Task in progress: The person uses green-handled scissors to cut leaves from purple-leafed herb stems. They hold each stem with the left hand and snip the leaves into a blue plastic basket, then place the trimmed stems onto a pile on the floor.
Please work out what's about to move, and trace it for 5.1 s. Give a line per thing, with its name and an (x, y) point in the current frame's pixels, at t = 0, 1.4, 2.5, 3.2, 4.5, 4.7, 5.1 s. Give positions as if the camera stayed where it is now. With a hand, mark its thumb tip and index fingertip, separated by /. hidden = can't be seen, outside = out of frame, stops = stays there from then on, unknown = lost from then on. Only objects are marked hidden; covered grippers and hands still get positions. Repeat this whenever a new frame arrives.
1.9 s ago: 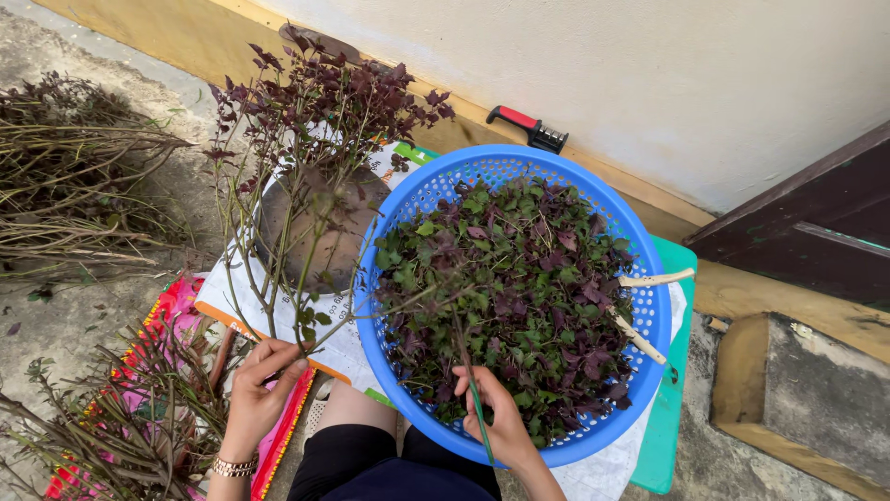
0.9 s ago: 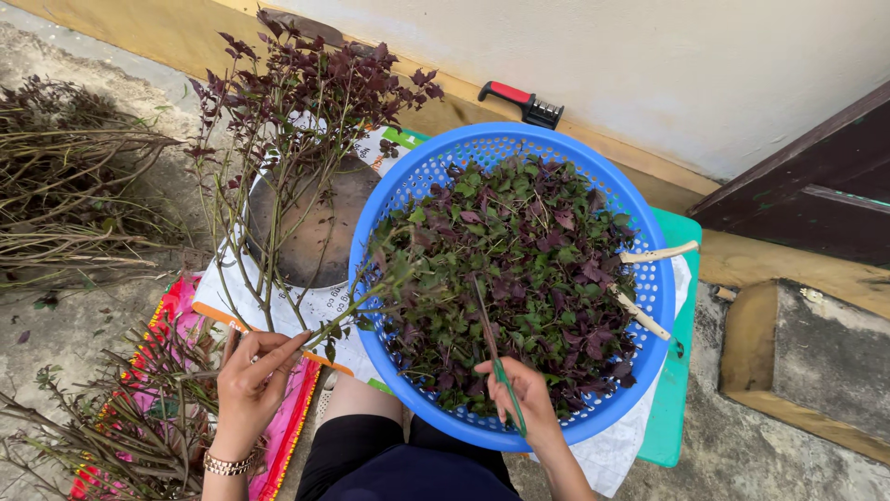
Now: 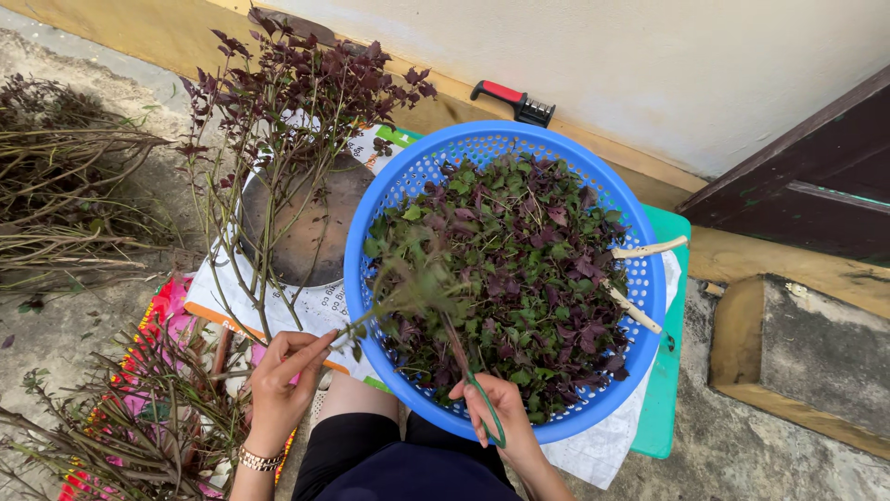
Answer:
green-handled scissors: (463, 365) (504, 354) (468, 342) (449, 358) (474, 373) stops
forked herb stem: (375, 310) (366, 323) (359, 304) (356, 312) (408, 296) (412, 300) (417, 308)
left hand: (324, 354)/(330, 332) (316, 371)/(317, 354) (306, 358)/(313, 337) (315, 364)/(322, 343) (356, 351)/(365, 328) (352, 355)/(366, 328) (359, 357)/(371, 332)
right hand: (467, 383)/(453, 396) (503, 385)/(489, 360) (478, 364)/(462, 375) (453, 378)/(440, 386) (460, 421)/(480, 381) (456, 417)/(480, 378) (468, 395)/(476, 386)

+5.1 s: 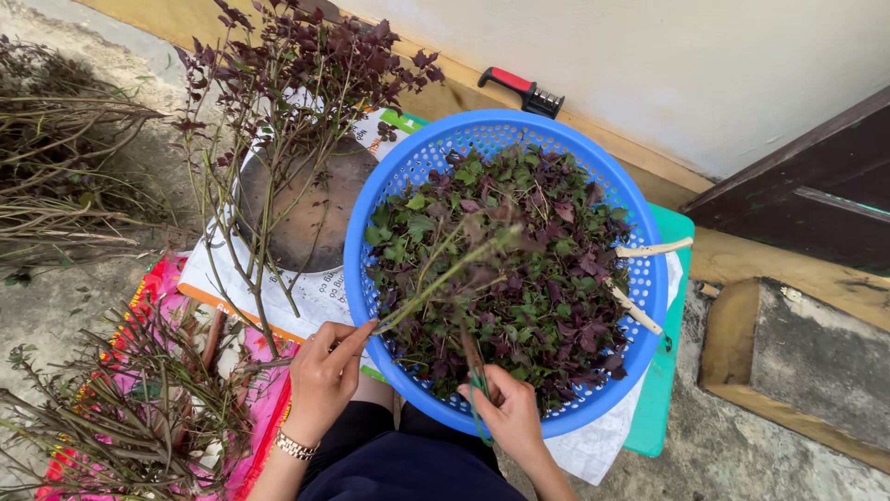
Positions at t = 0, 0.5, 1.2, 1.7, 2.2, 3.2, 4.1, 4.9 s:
green-handled scissors: (474, 367) (523, 358) (474, 359) (476, 364) (500, 326) (486, 336) (487, 333) (475, 349)
forked herb stem: (417, 298) (376, 294) (404, 305) (418, 327) (407, 320) (386, 307) (380, 300) (435, 331)
left hand: (357, 345)/(370, 321) (335, 331)/(338, 305) (346, 345)/(354, 327) (358, 352)/(370, 337) (330, 363)/(342, 348) (303, 359)/(319, 344) (321, 337)/(338, 325) (371, 357)/(383, 344)
right hand: (464, 387)/(473, 378) (536, 390)/(496, 380) (492, 390)/(451, 378) (485, 378)/(462, 402) (473, 366)/(507, 329) (509, 363)/(467, 353) (496, 344)/(474, 367) (467, 365)/(481, 358)

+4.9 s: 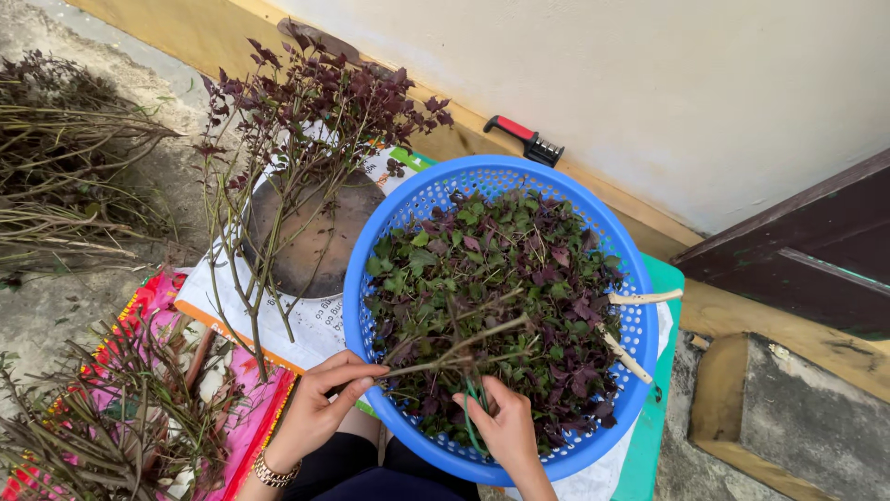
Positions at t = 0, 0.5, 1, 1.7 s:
forked herb stem: (434, 362) (442, 351) (465, 365) (459, 363)
left hand: (369, 383)/(382, 371) (386, 375)/(398, 362) (404, 385)/(417, 373) (396, 384)/(413, 368)
right hand: (462, 399)/(475, 392) (437, 434)/(468, 387) (440, 411)/(473, 371) (441, 411)/(477, 384)

